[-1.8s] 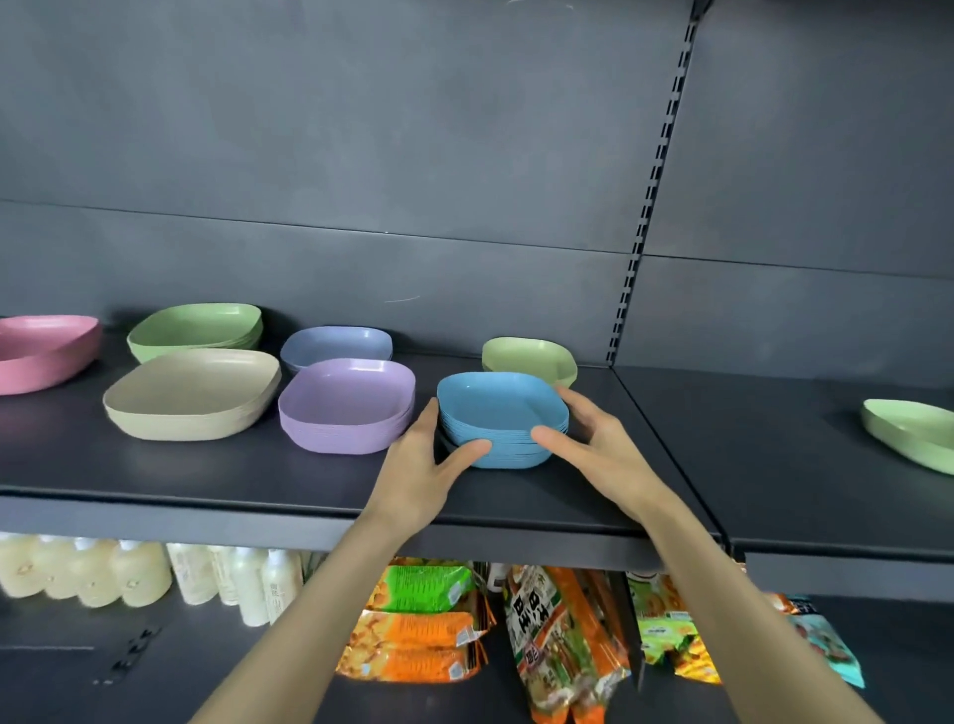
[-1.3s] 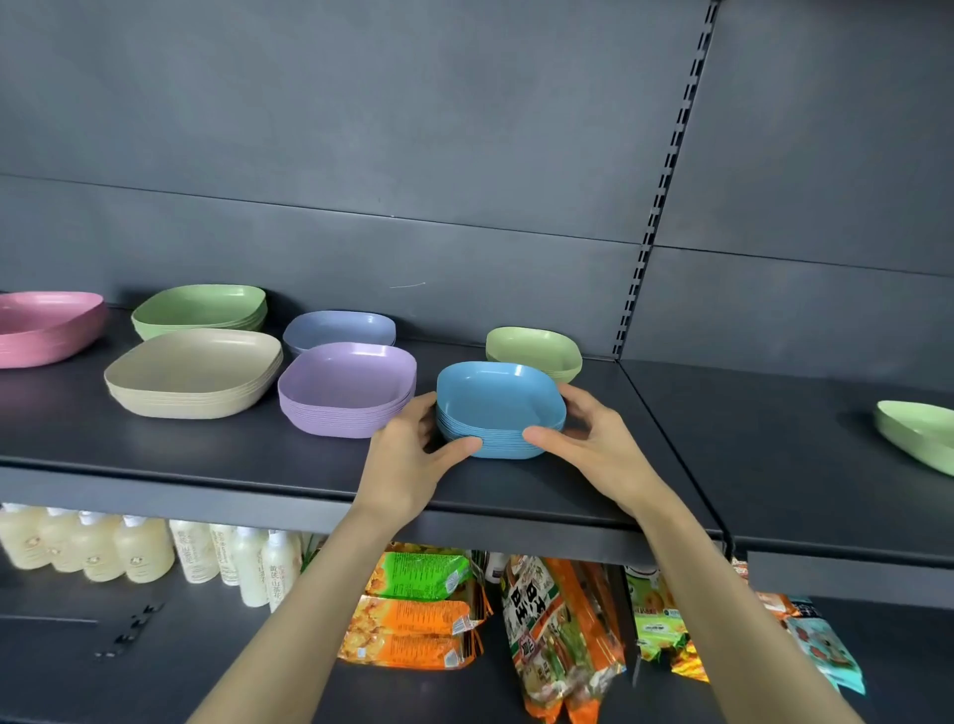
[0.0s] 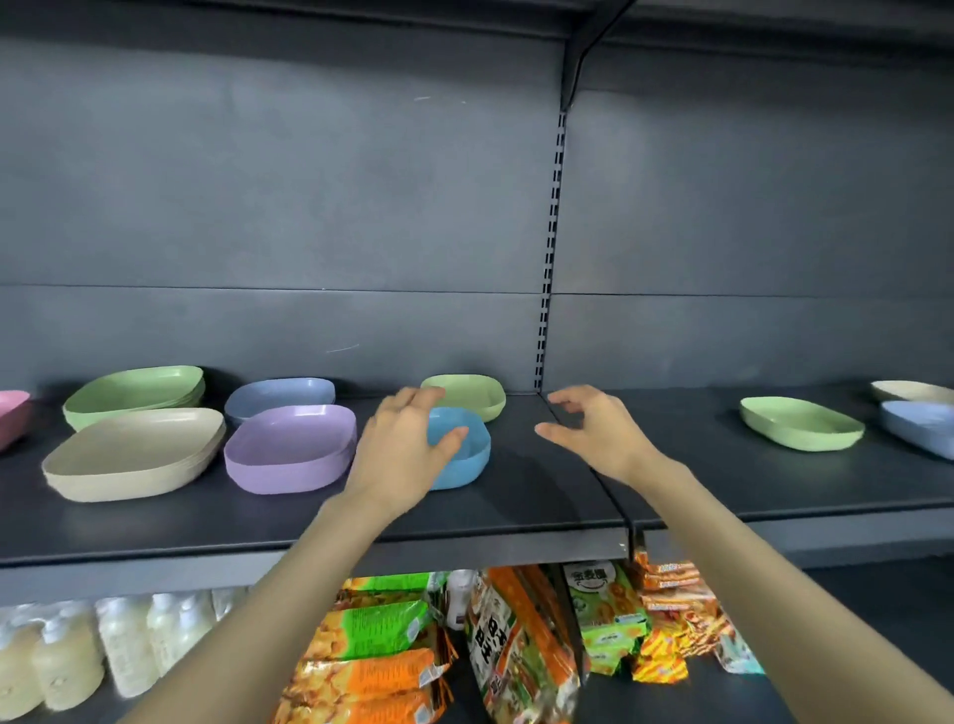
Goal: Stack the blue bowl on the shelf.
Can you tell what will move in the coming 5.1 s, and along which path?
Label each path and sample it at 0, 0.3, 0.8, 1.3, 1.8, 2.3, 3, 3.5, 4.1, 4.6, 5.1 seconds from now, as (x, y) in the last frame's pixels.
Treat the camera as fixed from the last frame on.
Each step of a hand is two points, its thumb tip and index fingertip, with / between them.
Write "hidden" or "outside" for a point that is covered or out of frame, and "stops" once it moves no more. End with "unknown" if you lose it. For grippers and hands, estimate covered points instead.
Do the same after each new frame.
stack of periwinkle blue bowls: (924, 425) (924, 425) (924, 425) (924, 425) (924, 425) (924, 425) (949, 435) (952, 377) (778, 429) (533, 369) (327, 315)
left hand: (460, 419)/(442, 385) (603, 359)/(592, 295) outside/(953, 285) outside outside/(951, 317) outside/(924, 403) outside/(928, 418) outside (873, 488)/(809, 411) (578, 418)/(505, 352) (302, 332)/(261, 296)
right hand: (536, 425)/(547, 394) (688, 372)/(695, 323) outside outside outside outside outside outside (878, 456)/(856, 388) (606, 384)/(588, 332) (379, 339)/(369, 290)

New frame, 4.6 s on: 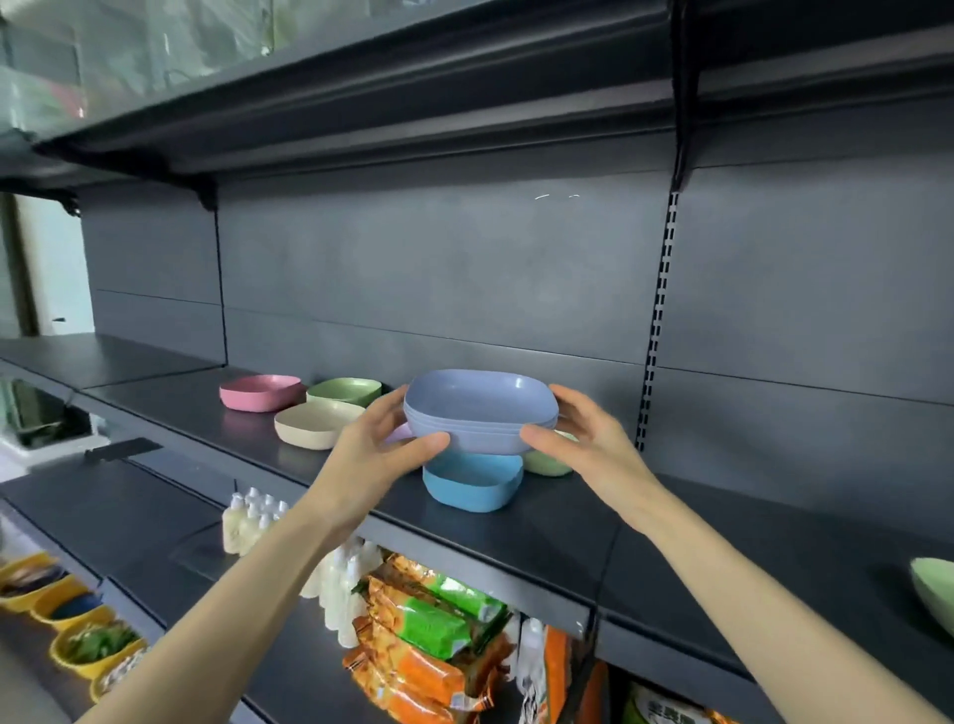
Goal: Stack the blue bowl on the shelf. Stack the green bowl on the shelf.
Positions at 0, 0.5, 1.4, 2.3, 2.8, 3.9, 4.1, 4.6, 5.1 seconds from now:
stack of periwinkle blue bowls: (480, 409) (407, 353) (405, 381) (411, 407) stops
left hand: (449, 442)/(433, 385) (373, 358)/(367, 334) (364, 384)/(381, 376) (373, 401)/(385, 400) (370, 403)/(390, 400) (397, 370)/(410, 353) (427, 356)/(445, 331) (643, 448)/(678, 378) outside
right hand: (520, 432)/(531, 387) (422, 372)/(435, 338) (410, 397)/(416, 372) (418, 415)/(428, 404) (416, 413)/(428, 403) (444, 384)/(469, 366) (485, 369)/(512, 347) (799, 485)/(859, 425) outside

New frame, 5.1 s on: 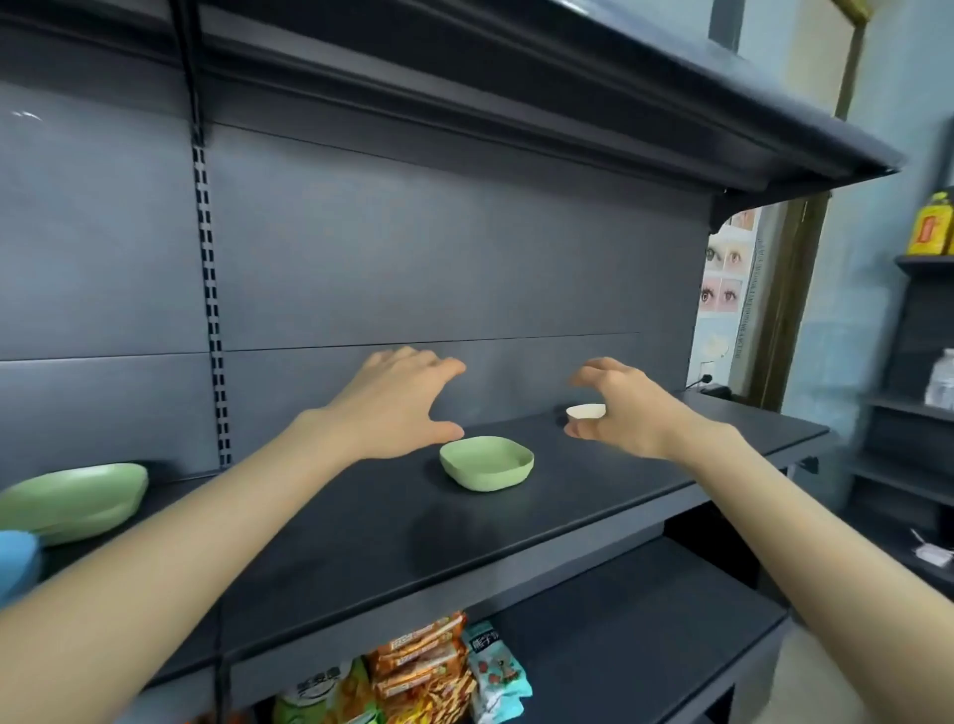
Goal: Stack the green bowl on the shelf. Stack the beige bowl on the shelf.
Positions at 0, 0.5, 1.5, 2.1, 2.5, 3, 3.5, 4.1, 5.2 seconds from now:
small green bowl: (486, 461) (486, 461) (482, 462) (485, 459) (415, 440) (168, 449) (78, 449) (71, 485) (87, 496)
left hand: (469, 417)/(469, 353) (493, 456)/(471, 402) (499, 481)/(452, 467) (508, 480)/(470, 463) (435, 468)/(391, 439) (151, 504)/(94, 442) (22, 489)/(19, 448) (16, 508)/outside (42, 491)/(32, 467)
right hand: (563, 423)/(567, 375) (541, 438)/(537, 405) (523, 459)/(509, 433) (526, 462)/(511, 431) (458, 446)/(447, 411) (205, 476)/(213, 415) (110, 474)/(122, 419) (108, 506)/(109, 464) (133, 484)/(163, 439)

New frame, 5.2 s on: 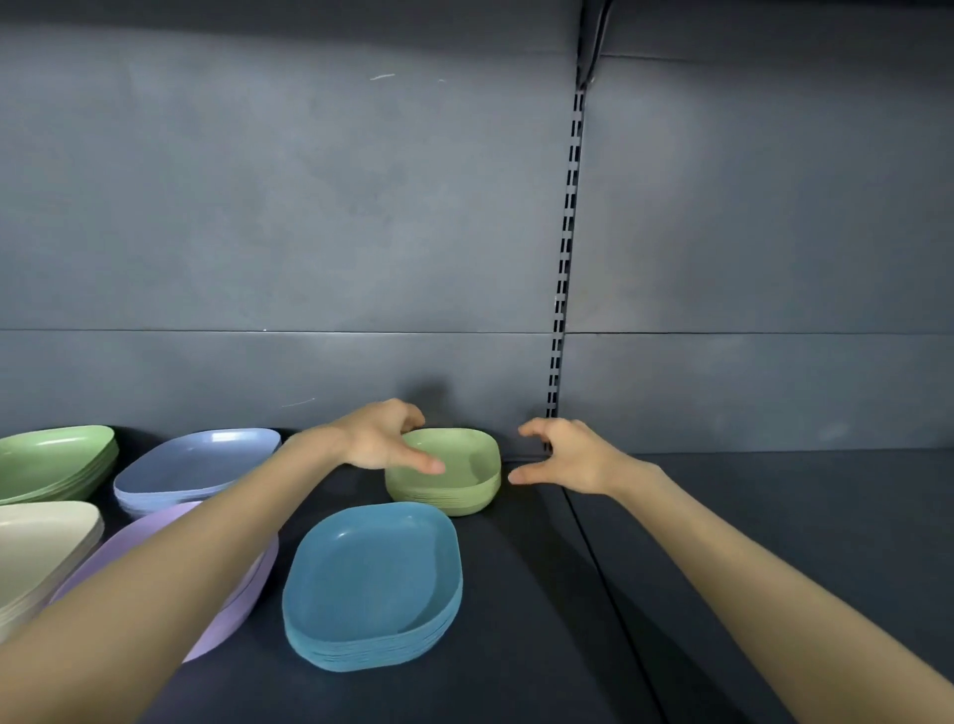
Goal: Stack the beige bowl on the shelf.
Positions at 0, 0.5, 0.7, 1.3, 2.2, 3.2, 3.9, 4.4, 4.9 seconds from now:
left hand: (445, 470)/(425, 438) (755, 408)/(726, 326) outside outside outside outside outside unknown
right hand: (509, 475)/(517, 425) (850, 409)/(847, 334) outside outside outside outside outside (909, 697)/(952, 639) outside/(13, 461)

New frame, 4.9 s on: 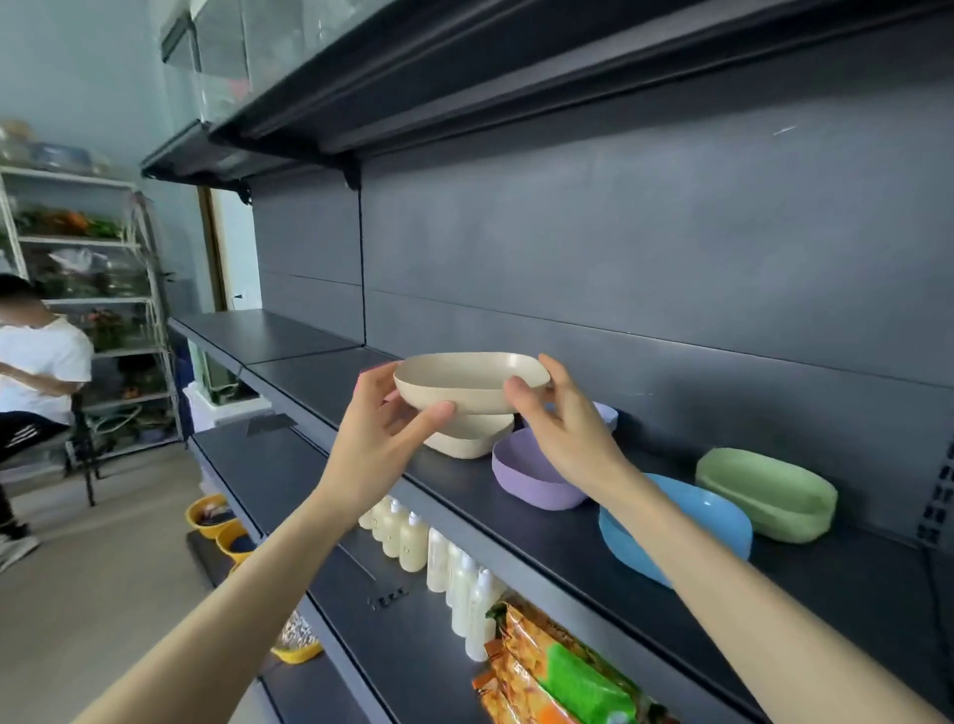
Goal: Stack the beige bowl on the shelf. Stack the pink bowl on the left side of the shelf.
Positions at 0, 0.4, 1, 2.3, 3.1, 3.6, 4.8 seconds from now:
single beige bowl: (473, 381) (444, 371) (480, 402) (486, 429) (500, 433) stops
stack of pink bowls: (393, 379) (393, 379) (393, 379) (393, 379) (393, 379) (393, 379) (373, 352)
left hand: (446, 403)/(416, 364) (408, 382)/(396, 356) (429, 402)/(430, 374) (405, 417)/(430, 397) (344, 365)/(356, 342) (346, 387)/(368, 358) (343, 367)/(356, 345)
right hand: (512, 375)/(525, 354) (452, 369)/(462, 372) (443, 396)/(473, 404) (438, 426)/(474, 435) (382, 374)/(409, 352) (367, 394)/(403, 374) (356, 359)/(383, 340)

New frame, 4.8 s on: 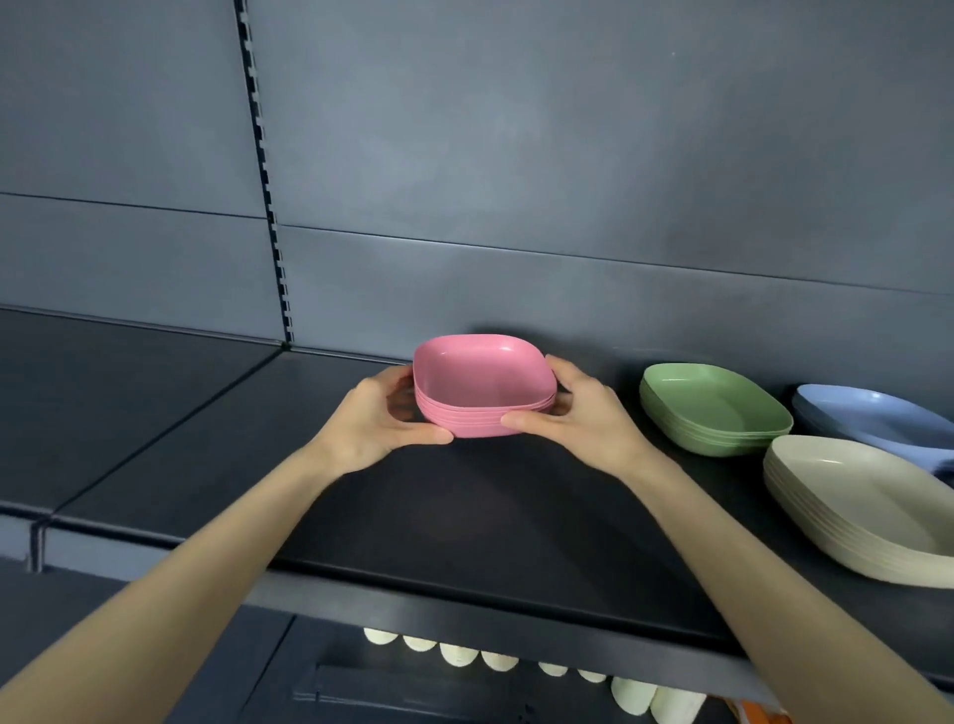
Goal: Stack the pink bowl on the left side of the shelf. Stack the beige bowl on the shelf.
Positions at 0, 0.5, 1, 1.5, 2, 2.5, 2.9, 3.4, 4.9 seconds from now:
single beige bowl: (868, 496) (868, 496) (868, 496) (868, 496) (868, 496) (868, 496) (868, 496) (868, 496) (802, 445)
stack of pink bowls: (484, 384) (366, 364) (363, 361) (355, 360) stops
stack of beige bowls: (865, 515) (865, 515) (865, 515) (865, 515) (865, 515) (865, 515) (865, 515) (865, 515) (814, 466)
left hand: (447, 441)/(440, 377) (312, 402)/(327, 358) (312, 397)/(325, 352) (307, 394)/(315, 346) (294, 395)/(309, 356) (358, 331)/(374, 267) (615, 372)/(612, 271) (876, 497)/(853, 380) (887, 564)/(815, 450)
right hand: (504, 420)/(518, 357) (367, 385)/(400, 347) (368, 387)/(398, 345) (360, 382)/(390, 340) (363, 385)/(391, 348) (495, 334)/(516, 293) (769, 395)/(781, 323) outside outside/(932, 443)

